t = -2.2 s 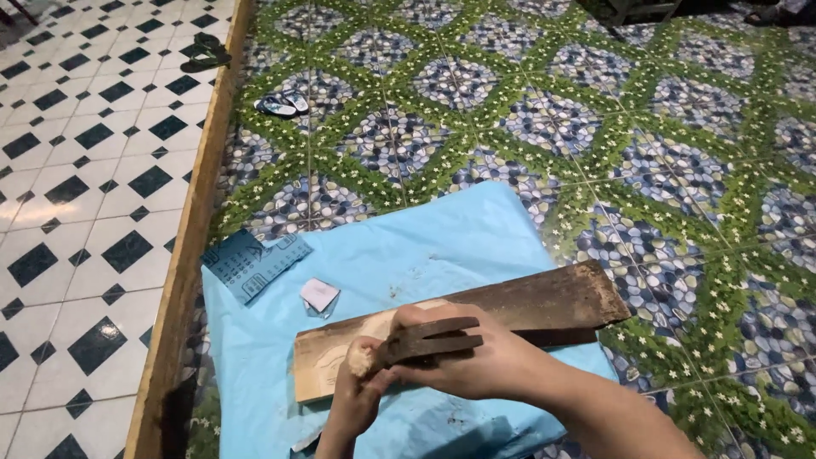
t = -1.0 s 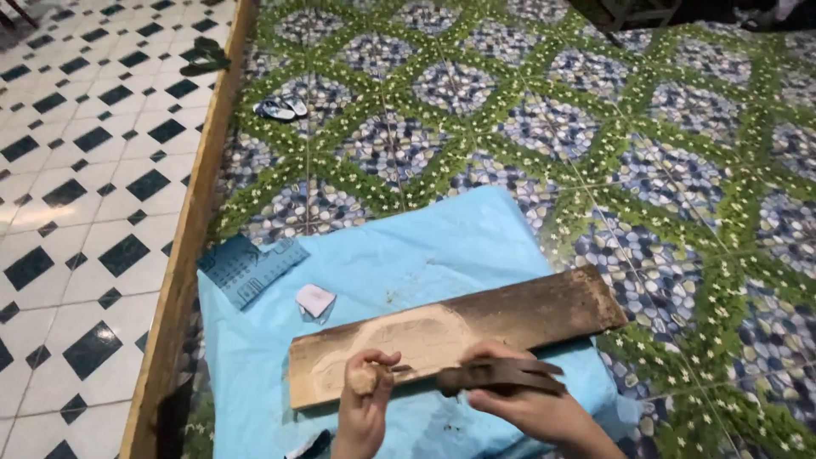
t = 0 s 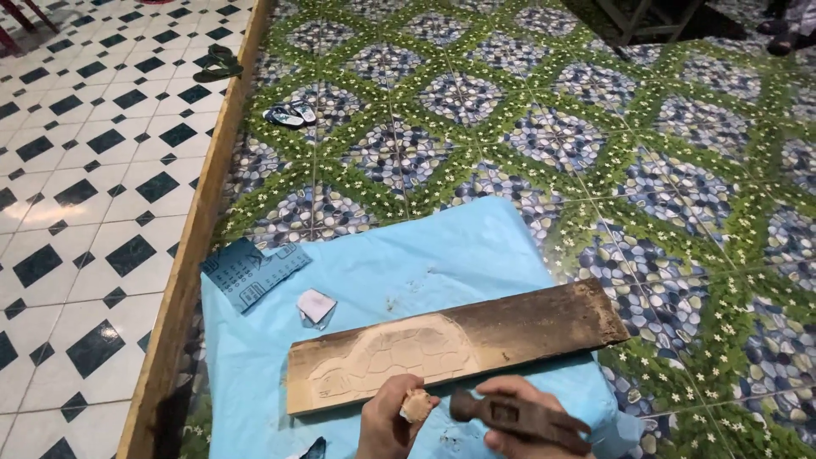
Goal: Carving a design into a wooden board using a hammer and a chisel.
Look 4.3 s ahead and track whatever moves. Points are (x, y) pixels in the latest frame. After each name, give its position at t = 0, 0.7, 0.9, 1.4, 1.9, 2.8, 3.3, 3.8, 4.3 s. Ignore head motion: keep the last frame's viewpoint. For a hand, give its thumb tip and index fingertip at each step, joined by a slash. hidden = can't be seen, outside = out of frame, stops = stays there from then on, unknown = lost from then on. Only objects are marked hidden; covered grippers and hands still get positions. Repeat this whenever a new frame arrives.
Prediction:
rusty claw hammer: (513, 416) (538, 405) (538, 406) (514, 369) (490, 319) (447, 330) (427, 336) (470, 324) (490, 327)
wooden-handled chisel: (417, 404) (377, 361) (406, 353) (416, 345) (437, 345) (420, 364) (413, 354) (406, 342) (397, 348)
left hand: (436, 402)/(420, 383) (387, 361)/(392, 349) (400, 338)/(415, 341) (425, 329)/(426, 344) (460, 340)/(451, 333) (440, 342)/(426, 339) (423, 347)/(416, 346) (444, 340)/(423, 346) (411, 336)/(406, 335)
right hand: (485, 426)/(480, 389) (509, 413)/(503, 377) (508, 414)/(500, 378) (481, 391)/(475, 353) (448, 342)/(453, 325) (415, 358)/(434, 340) (397, 361)/(408, 339) (428, 352)/(440, 329) (450, 349)/(452, 325)

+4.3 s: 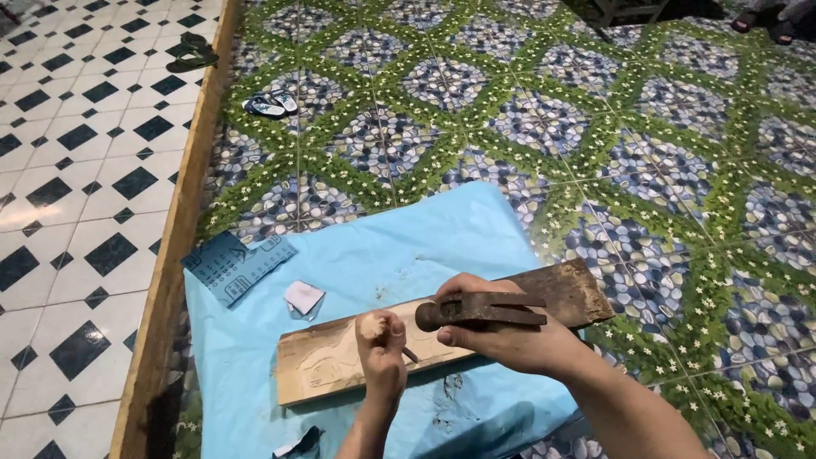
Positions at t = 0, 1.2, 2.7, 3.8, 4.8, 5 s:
rusty claw hammer: (474, 310) (440, 344) (483, 328) (451, 342) (415, 333) (417, 328)
wooden-handled chisel: (385, 335) (381, 343) (393, 343) (402, 356) hidden hidden
left hand: (398, 322)/(393, 322) (416, 387)/(410, 387) (411, 338)/(405, 336) (418, 341)/(414, 323) (408, 336)/(408, 326) (404, 329)/(404, 322)
right hand: (435, 333)/(438, 309) (408, 373)/(402, 341) (452, 350)/(446, 323) (415, 367)/(406, 322) (384, 357)/(396, 330) (381, 351)/(402, 330)

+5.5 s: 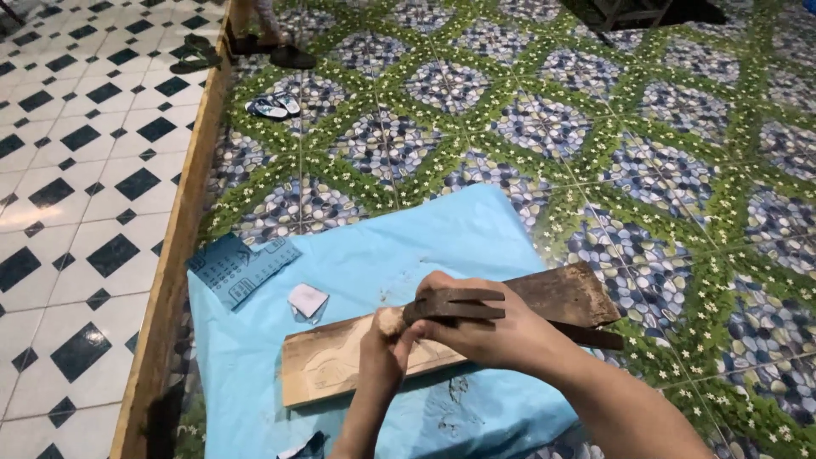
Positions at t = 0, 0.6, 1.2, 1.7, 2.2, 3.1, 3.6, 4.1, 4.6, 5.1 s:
rusty claw hammer: (449, 305) (437, 321) (475, 314) (457, 329) (484, 324) (461, 321) (484, 318) (481, 320) (488, 315) (495, 319)
wooden-handled chisel: (393, 324) (402, 327) (412, 330) (419, 346) (429, 333) (423, 340) (432, 339) (434, 339) (436, 334) (438, 333)
left hand: (417, 324)/(405, 318) (417, 348)/(418, 325) (436, 337)/(420, 334) (434, 337)/(424, 344) (445, 337)/(432, 340) (437, 335)/(443, 317) (451, 333)/(447, 337) (454, 330)/(443, 342) (456, 330)/(444, 339) (456, 333)/(451, 323)
right hand: (412, 325)/(427, 312) (407, 343)/(424, 330) (440, 333)/(445, 314) (425, 351)/(437, 331) (447, 341)/(448, 323) (428, 338)/(438, 326) (447, 331)/(451, 315) (447, 333)/(458, 321) (449, 329)/(460, 311) (459, 335)/(464, 313)

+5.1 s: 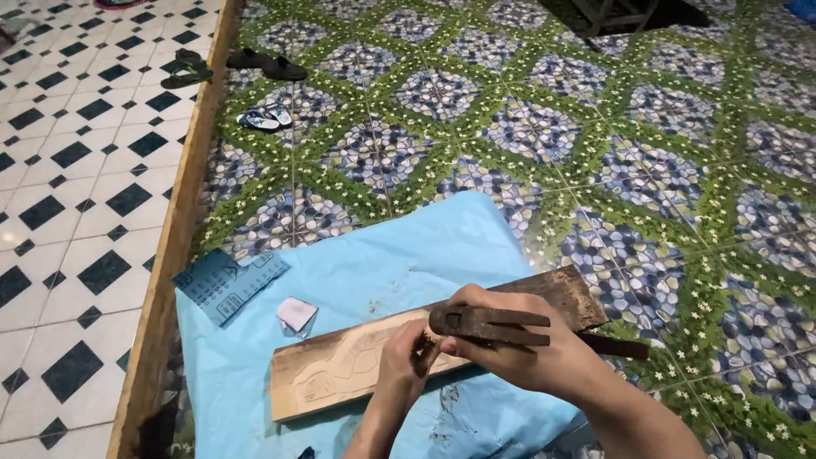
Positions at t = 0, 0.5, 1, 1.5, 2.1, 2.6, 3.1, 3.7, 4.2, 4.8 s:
rusty claw hammer: (479, 324) (468, 322) (510, 343) (515, 341) (505, 338) (501, 338) (505, 337) (492, 335) (499, 346) (493, 342)
wooden-handled chisel: (427, 340) (428, 346) (406, 340) (436, 339) (442, 331) (446, 333) (433, 331) (440, 337) (439, 343) (433, 332)
left hand: (445, 340)/(440, 330) (442, 340)/(438, 346) (426, 345)/(416, 340) (453, 345)/(441, 338) (458, 339)/(449, 334) (462, 340)/(459, 330) (450, 341)/(441, 328) (459, 343)/(434, 349) (454, 347)/(427, 354) (451, 341)/(437, 338)
right hand: (443, 341)/(449, 319) (435, 336)/(450, 324) (477, 354)/(474, 333) (482, 355)/(479, 330) (468, 350)/(476, 329) (466, 349)/(470, 330) (467, 349)/(473, 328) (453, 344)/(462, 328) (460, 357)/(461, 326) (454, 353)/(459, 324)

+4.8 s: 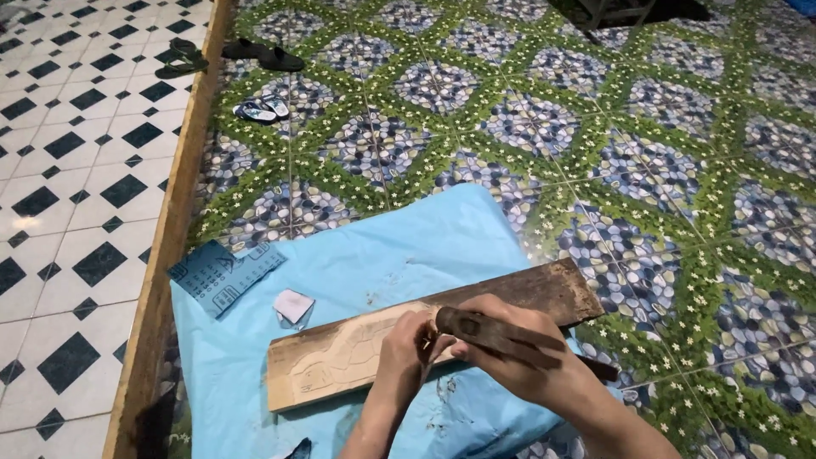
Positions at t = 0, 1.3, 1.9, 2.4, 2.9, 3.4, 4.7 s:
rusty claw hammer: (492, 334) (492, 327) (487, 321) (498, 341) (534, 414) (515, 393) (475, 361)
wooden-handled chisel: (432, 325) (433, 336) (433, 339) (396, 327) (353, 360) (391, 349) (412, 346)
left hand: (450, 334)/(436, 331) (453, 341)/(443, 340) (451, 341)/(432, 349) (415, 335)/(408, 330) (360, 360)/(357, 345) (406, 357)/(400, 348) (419, 351)/(423, 337)
right hand: (453, 345)/(458, 317) (449, 339)/(456, 315) (453, 333)/(454, 309) (462, 356)/(467, 338) (512, 412)/(505, 401) (490, 397)/(482, 371) (438, 369)/(428, 333)

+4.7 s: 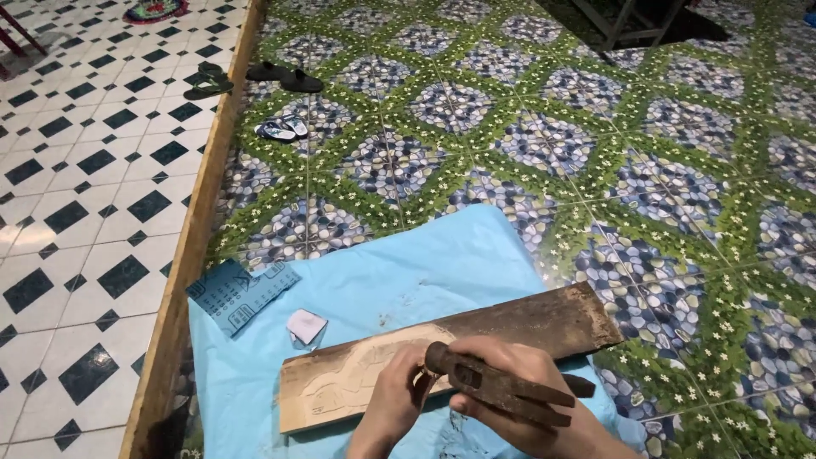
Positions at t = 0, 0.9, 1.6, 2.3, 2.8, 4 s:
rusty claw hammer: (492, 385) (475, 362) (479, 351) (484, 343) (527, 424) (544, 380)
wooden-handled chisel: (426, 366) (422, 362) (423, 351) (372, 328) (439, 420) (444, 363)
left hand: (433, 371)/(438, 357) (441, 362)/(438, 347) (440, 355)/(433, 346) (391, 333)/(385, 323) (462, 428)/(442, 428) (459, 360)/(452, 365)
right hand: (454, 393)/(444, 354) (437, 373)/(431, 339) (445, 363)/(443, 338) (453, 357)/(455, 340) (519, 418)/(504, 408) (514, 379)/(514, 359)

